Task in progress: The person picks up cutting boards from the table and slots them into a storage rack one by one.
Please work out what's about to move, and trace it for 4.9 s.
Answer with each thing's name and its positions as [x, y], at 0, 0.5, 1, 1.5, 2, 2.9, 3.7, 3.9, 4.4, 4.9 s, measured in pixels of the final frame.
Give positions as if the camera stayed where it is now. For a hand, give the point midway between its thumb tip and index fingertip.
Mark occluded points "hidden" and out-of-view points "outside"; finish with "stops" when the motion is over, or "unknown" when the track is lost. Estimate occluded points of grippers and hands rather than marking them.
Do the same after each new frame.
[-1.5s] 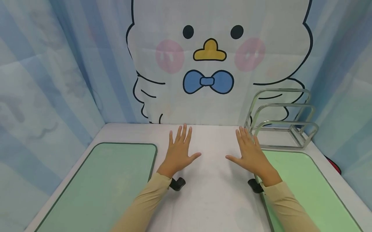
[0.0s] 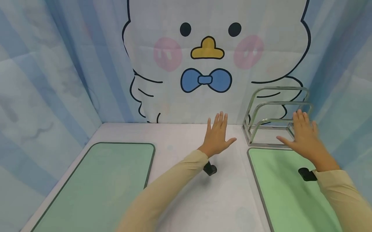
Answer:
right hand: [285, 124] [300, 119] [302, 117] [303, 116] [306, 117] [309, 120] [304, 121] [303, 121] stops

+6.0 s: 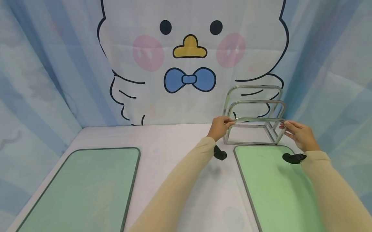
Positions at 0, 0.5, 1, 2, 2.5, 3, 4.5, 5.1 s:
metal wire rack: [255, 116] [253, 116] [249, 116] [244, 116] [239, 116] [237, 116] [223, 116] [220, 116]
left hand: [235, 123] [233, 123] [230, 124] [223, 124] [221, 124] [218, 124] [204, 123] [200, 123]
right hand: [283, 122] [281, 123] [278, 123] [271, 123] [265, 122] [264, 122] [245, 124] [242, 123]

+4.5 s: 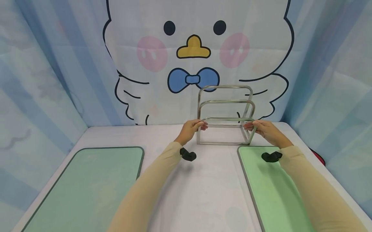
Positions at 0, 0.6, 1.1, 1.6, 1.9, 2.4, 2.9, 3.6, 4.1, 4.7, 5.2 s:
metal wire rack: [226, 116] [223, 116] [220, 116] [214, 116] [210, 116] [204, 117] [198, 118] [196, 118] [195, 119] stops
left hand: [207, 123] [203, 123] [200, 124] [195, 125] [191, 125] [185, 127] [179, 128] [177, 128] [175, 129] [173, 132] [174, 133]
right hand: [249, 124] [245, 123] [242, 124] [237, 123] [233, 123] [227, 124] [222, 125] [219, 125] [218, 127] [217, 129] [217, 130]

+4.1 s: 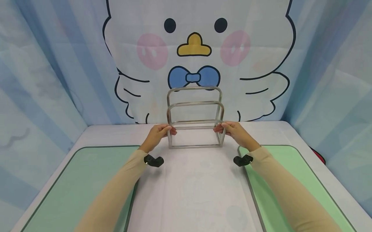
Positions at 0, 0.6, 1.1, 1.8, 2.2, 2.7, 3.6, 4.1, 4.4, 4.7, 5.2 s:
left hand: [176, 128] [174, 131] [174, 131] [174, 131] [175, 130] [174, 129] [156, 125] [142, 131] [131, 136] [123, 141] [111, 147]
right hand: [218, 126] [218, 127] [218, 129] [218, 129] [218, 127] [217, 127] [212, 110] [189, 117] [177, 125] [168, 135] [155, 150]

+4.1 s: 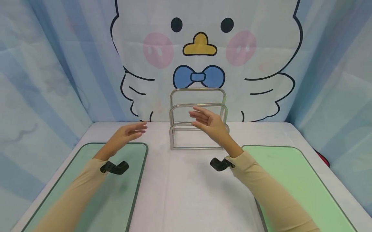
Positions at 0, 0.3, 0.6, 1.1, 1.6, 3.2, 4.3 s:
gray-green cutting board with dark rim: [91, 191] [91, 191] [91, 191] [91, 191] [91, 191] [92, 190] [100, 182]
left hand: [147, 129] [136, 134] [128, 138] [116, 143] [100, 149] [69, 171] [76, 169]
right hand: [193, 116] [181, 124] [173, 133] [159, 148] [150, 159] [140, 173] [145, 169]

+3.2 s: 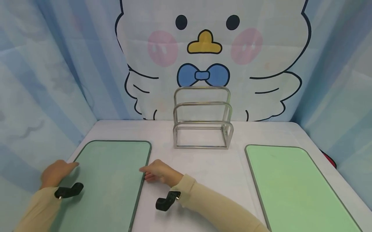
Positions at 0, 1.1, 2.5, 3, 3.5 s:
gray-green cutting board with dark rim: [97, 187] [105, 180] [113, 169] stops
right hand: [144, 171] [148, 167] [155, 158] stops

